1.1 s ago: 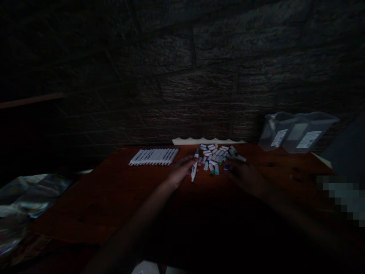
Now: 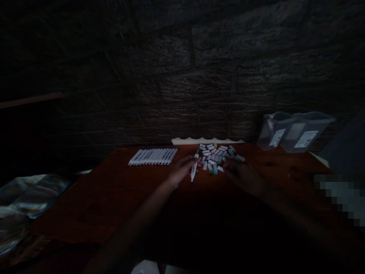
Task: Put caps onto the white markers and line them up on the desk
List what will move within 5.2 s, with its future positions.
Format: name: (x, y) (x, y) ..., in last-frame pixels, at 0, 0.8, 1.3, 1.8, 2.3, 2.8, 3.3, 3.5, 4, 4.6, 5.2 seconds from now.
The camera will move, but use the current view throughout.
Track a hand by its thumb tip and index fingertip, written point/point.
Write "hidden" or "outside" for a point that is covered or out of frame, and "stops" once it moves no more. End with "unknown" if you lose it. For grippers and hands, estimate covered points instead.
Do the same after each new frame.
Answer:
white marker: (194, 168) (195, 171) (195, 171) (196, 172) (197, 174) stops
left hand: (199, 159)/(200, 160) (200, 160)/(201, 161) (201, 161)/(202, 162) (201, 162)/(202, 163) (203, 163)/(204, 164) (203, 164)/(204, 164) stops

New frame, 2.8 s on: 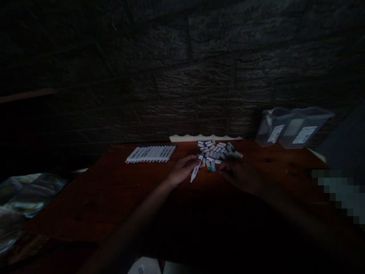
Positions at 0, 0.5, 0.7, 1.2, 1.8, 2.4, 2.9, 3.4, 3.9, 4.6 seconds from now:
white marker: (196, 170) (196, 171) (196, 171) (196, 171) (196, 171) (197, 172) (199, 173) (208, 189) (208, 189) (204, 189)
left hand: (201, 161)/(202, 161) (201, 161)/(203, 161) (201, 161)/(203, 161) (202, 161)/(203, 161) (201, 161)/(203, 162) (203, 162)/(204, 163) (205, 165)/(207, 165) (206, 165)/(206, 166) (205, 165)/(206, 167) (208, 187)/(206, 185)

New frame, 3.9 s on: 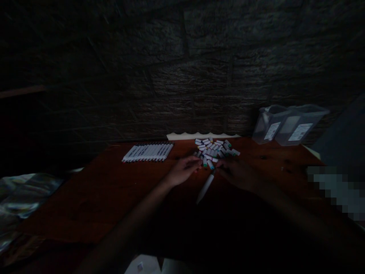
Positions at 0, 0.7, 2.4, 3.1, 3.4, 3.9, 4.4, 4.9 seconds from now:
white marker: (205, 188) (201, 187) hidden (220, 174) (221, 167) stops
left hand: (202, 163)/(203, 165) (205, 185)/(203, 183) (202, 166)/(195, 174) (204, 167)/(201, 173) (203, 168)/(202, 171) (206, 171)/(204, 175) stops

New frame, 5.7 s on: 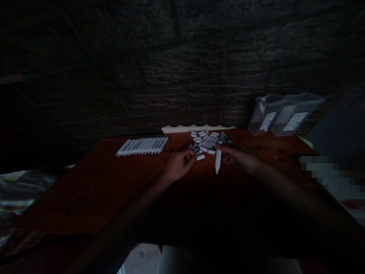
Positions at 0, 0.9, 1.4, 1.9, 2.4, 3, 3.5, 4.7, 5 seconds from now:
white marker: (218, 160) (218, 162) (216, 166) (216, 165) (216, 166) (216, 169) (216, 171) (216, 174) (217, 176)
left hand: (197, 156)/(196, 160) (199, 159)/(199, 161) (201, 164)/(201, 165) (201, 165)/(201, 165) (201, 164)/(201, 165) (201, 164)/(201, 165) (202, 164)/(201, 165) (202, 167)/(203, 165) (203, 167)/(202, 166)
right hand: (215, 146)/(215, 150) (214, 147)/(214, 152) (211, 153)/(214, 159) (212, 151)/(215, 158) (211, 152)/(214, 158) (209, 157)/(212, 161) (208, 159)/(213, 163) (207, 164)/(211, 167) (205, 166)/(210, 169)

